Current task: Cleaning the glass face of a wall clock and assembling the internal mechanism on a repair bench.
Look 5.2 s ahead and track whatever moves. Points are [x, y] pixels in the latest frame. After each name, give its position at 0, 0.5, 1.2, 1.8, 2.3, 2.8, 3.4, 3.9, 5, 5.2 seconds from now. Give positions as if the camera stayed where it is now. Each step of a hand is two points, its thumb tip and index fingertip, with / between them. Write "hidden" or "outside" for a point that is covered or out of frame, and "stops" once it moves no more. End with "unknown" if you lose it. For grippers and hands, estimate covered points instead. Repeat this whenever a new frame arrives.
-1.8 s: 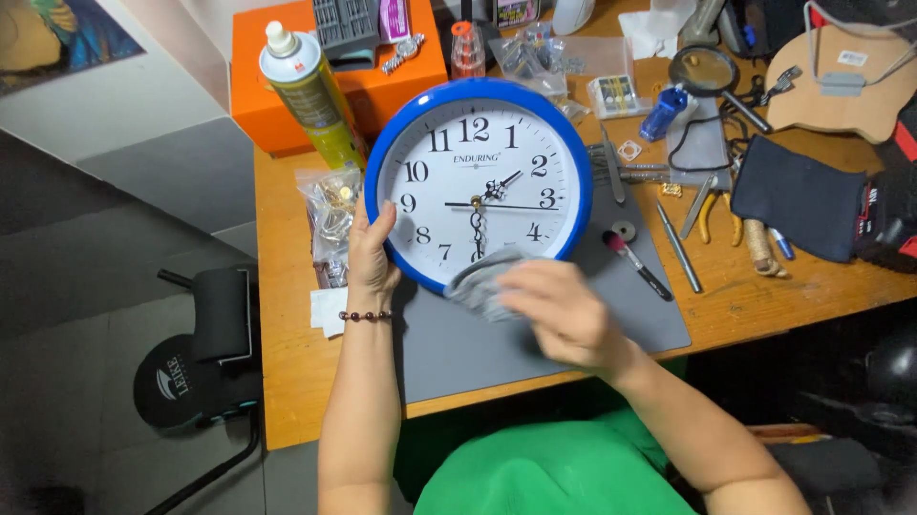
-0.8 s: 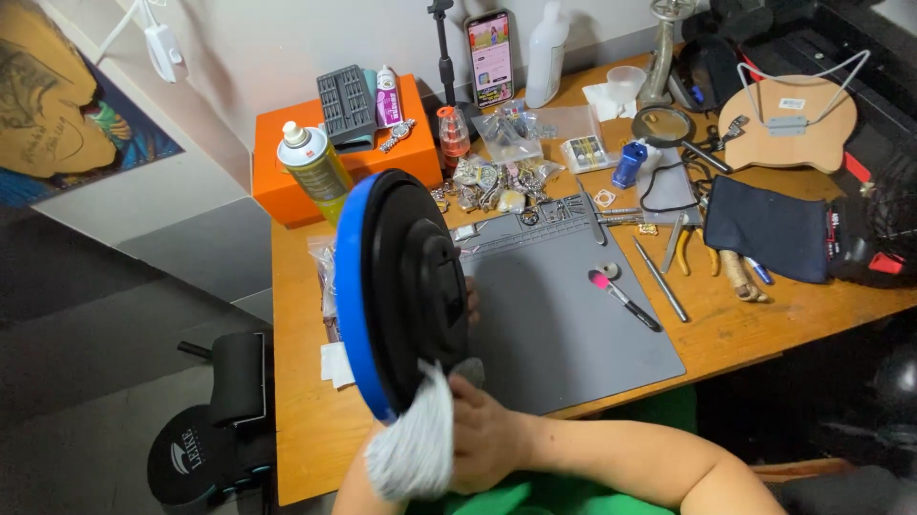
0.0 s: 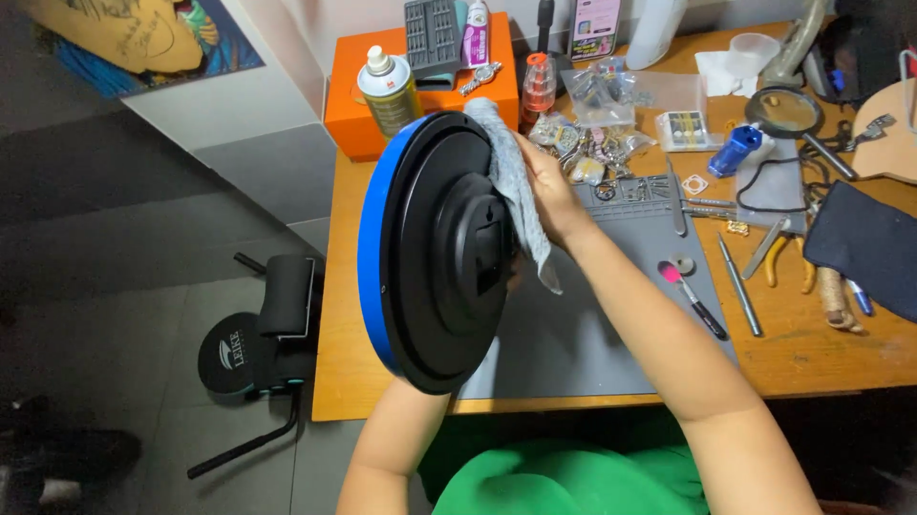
blue-rimmed wall clock: [437, 250] [519, 247] [555, 250] [418, 218] [408, 221] [374, 212] [563, 211] [582, 235] [503, 341] [499, 343]
grey cleaning cloth: [513, 179] hidden hidden [427, 368] [416, 288] [838, 275] [887, 287] stops
left hand: [454, 201]/[479, 206] [446, 212]/[476, 217] [466, 206]/[479, 223] [506, 234]/[520, 234] [480, 241]/[499, 235] [485, 230]/[497, 223] [463, 206]/[469, 234] [491, 231]/[476, 207] [388, 231]/[443, 246] [384, 233]/[436, 249]
right hand: [511, 151]/[490, 134] [526, 337]/[519, 317] [589, 303]/[572, 295] [485, 413]/[446, 403] [464, 357]/[435, 355] [893, 255]/[870, 238] [683, 208]/[680, 181] [672, 258]/[691, 213] [556, 452]/[545, 435] [542, 444]/[529, 443]

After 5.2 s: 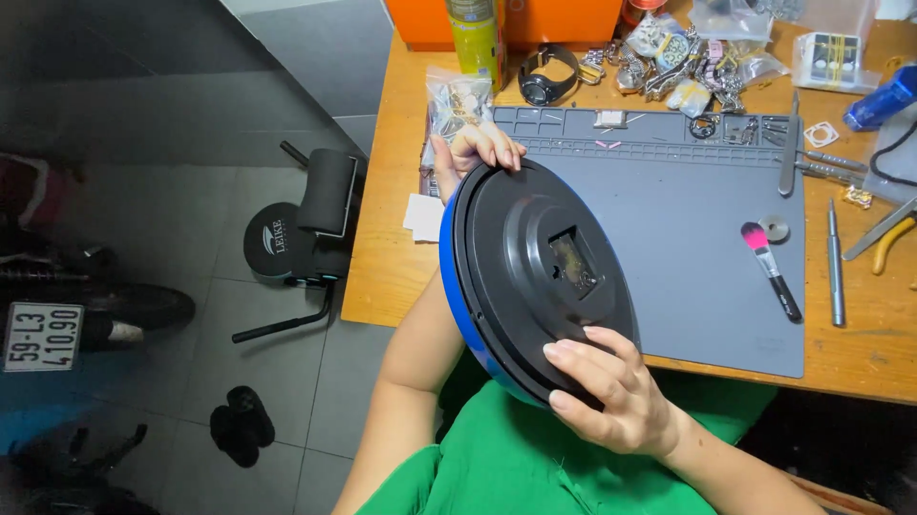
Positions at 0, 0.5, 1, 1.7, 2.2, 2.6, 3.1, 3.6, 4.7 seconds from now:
blue-rimmed wall clock: [540, 283] [561, 261] [612, 232] [625, 218] stops
slim metal screwdriver: [835, 265] [835, 265] [835, 265] [876, 227] hidden hidden hidden hidden hidden
left hand: [434, 137]/[491, 166] [488, 137]/[515, 146] [515, 233]/[513, 200] [558, 269]/[508, 208] [561, 298]/[539, 228] [558, 297]/[540, 232] [563, 312]/[576, 293] [570, 304]/[580, 293] [592, 308]/[595, 299]
right hand: [569, 396]/[555, 394] [577, 377]/[552, 363] [696, 329]/[656, 310] [890, 275]/[902, 281] [652, 338]/[631, 323] [613, 317]/[599, 309] [591, 313]/[593, 323] [593, 299]/[605, 313] [634, 270]/[638, 279]

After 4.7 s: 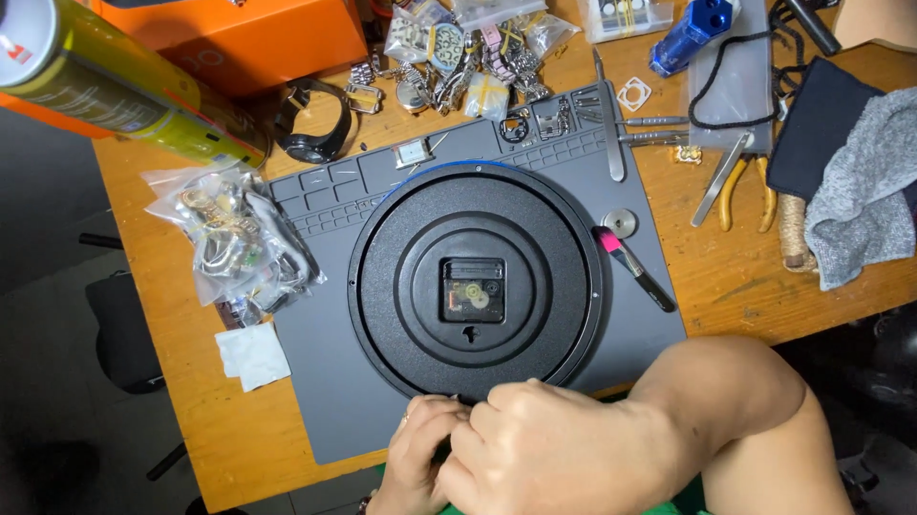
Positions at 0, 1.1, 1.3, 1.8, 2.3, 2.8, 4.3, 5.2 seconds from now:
left hand: [461, 454]/[465, 419] [462, 473]/[462, 440] [447, 462]/[452, 451] [443, 438]/[436, 448] [446, 436]/[448, 433] [447, 461]/[444, 451] [309, 318]/[320, 308] [301, 309]/[302, 306]
right hand: [478, 440]/[485, 451] [464, 462]/[484, 461] [453, 477]/[459, 487] [443, 467]/[456, 481] [423, 474]/[484, 485] outside/[472, 498] [268, 293]/[281, 280] [270, 290]/[295, 279]

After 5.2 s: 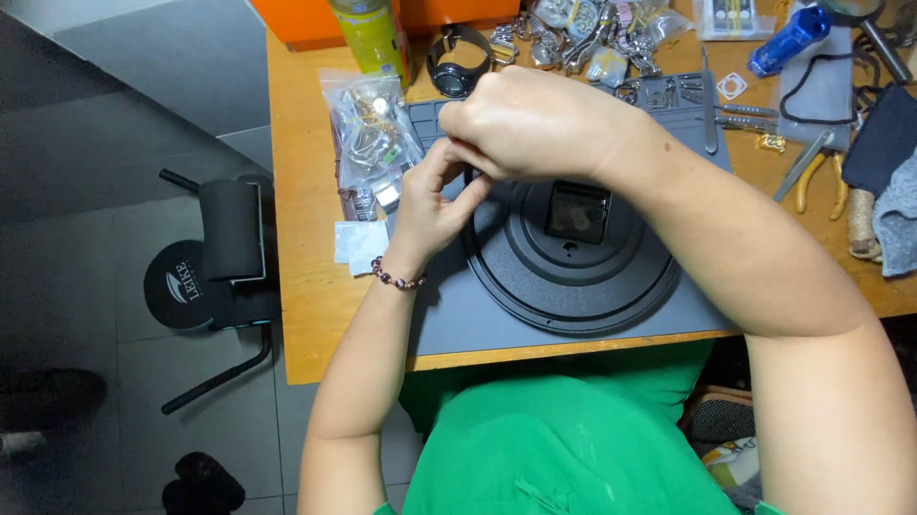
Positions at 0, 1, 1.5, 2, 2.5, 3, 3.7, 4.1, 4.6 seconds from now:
left hand: [478, 170]/[482, 165] [473, 167]/[479, 154] [478, 165]/[480, 160] [475, 160]/[480, 155] [473, 160]/[469, 150] [465, 172]/[477, 159] [492, 168]/[473, 166] [495, 185]/[474, 193] [498, 187]/[491, 149]
right hand: [465, 143]/[486, 139] [481, 145]/[485, 132] [485, 136]/[503, 129] [491, 133]/[489, 132] [475, 134]/[485, 132] [488, 149]/[495, 148] [754, 223]/[762, 215] [681, 269]/[713, 228] [648, 338]/[681, 252]

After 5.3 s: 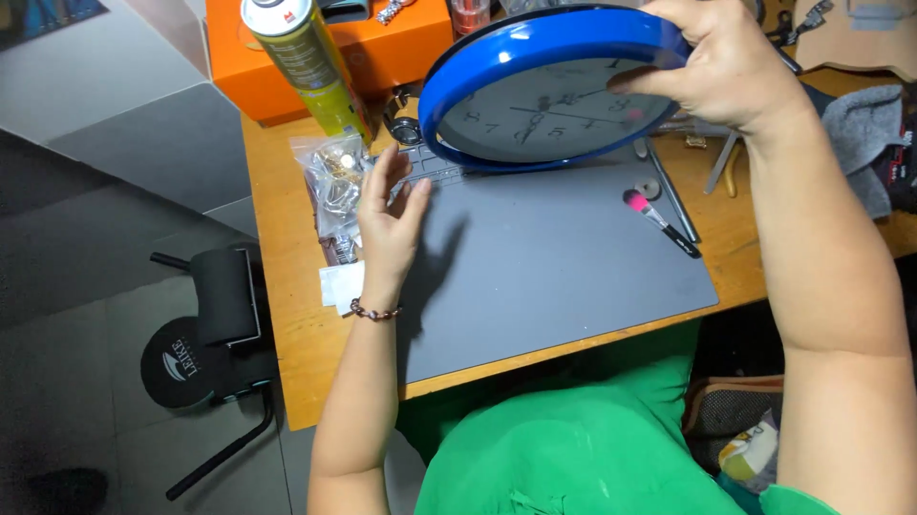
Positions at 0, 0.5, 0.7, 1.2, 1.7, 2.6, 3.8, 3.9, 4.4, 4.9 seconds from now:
blue-rimmed wall clock: [556, 89] [563, 128] [549, 199] [546, 249] [542, 248] stops
left hand: [426, 185]/[397, 147] [415, 148]/[442, 160] [427, 161]/[462, 182] [449, 210]/[462, 221] [446, 219]/[453, 222] [452, 211]/[457, 211] [437, 218]/[451, 220] [436, 217]/[452, 220] [439, 226]/[440, 238] [442, 227]/[461, 230]

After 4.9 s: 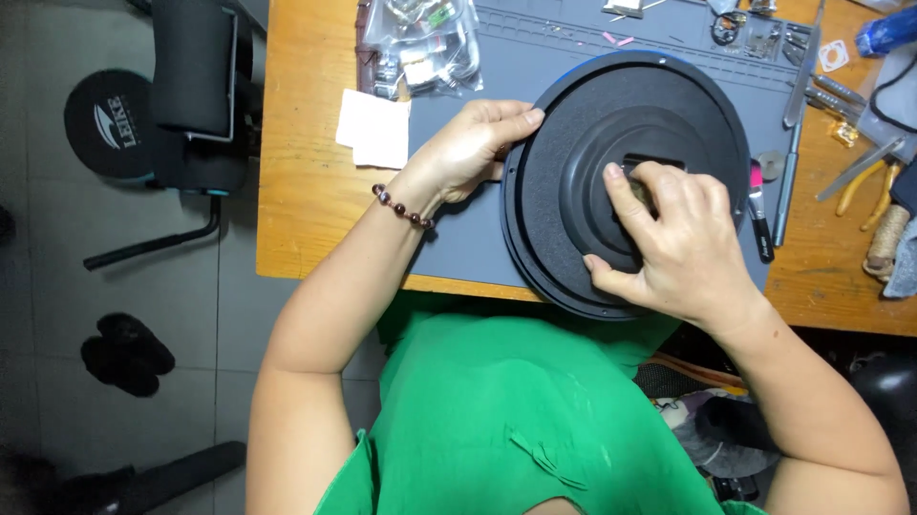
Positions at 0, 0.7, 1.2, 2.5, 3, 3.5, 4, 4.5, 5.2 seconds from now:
blue-rimmed wall clock: [626, 186] [648, 188] [717, 273] [670, 218] [663, 195] [653, 191] [643, 195] [638, 212] [615, 224]
left hand: [543, 116]/[558, 129] [537, 92]/[515, 133] [600, 119]/[595, 120] [519, 113]/[554, 125] [562, 120]/[575, 74] [552, 121]/[567, 89] [524, 153]/[533, 99] [515, 177]/[501, 88] [517, 126]/[527, 141]
right hand: [589, 256]/[609, 171] [668, 330]/[729, 277] outside/[911, 284] [783, 241]/[812, 210] [761, 219]/[811, 170] [764, 206]/[792, 169] [728, 217]/[780, 176] [718, 227]/[778, 191] [727, 230]/[753, 190]

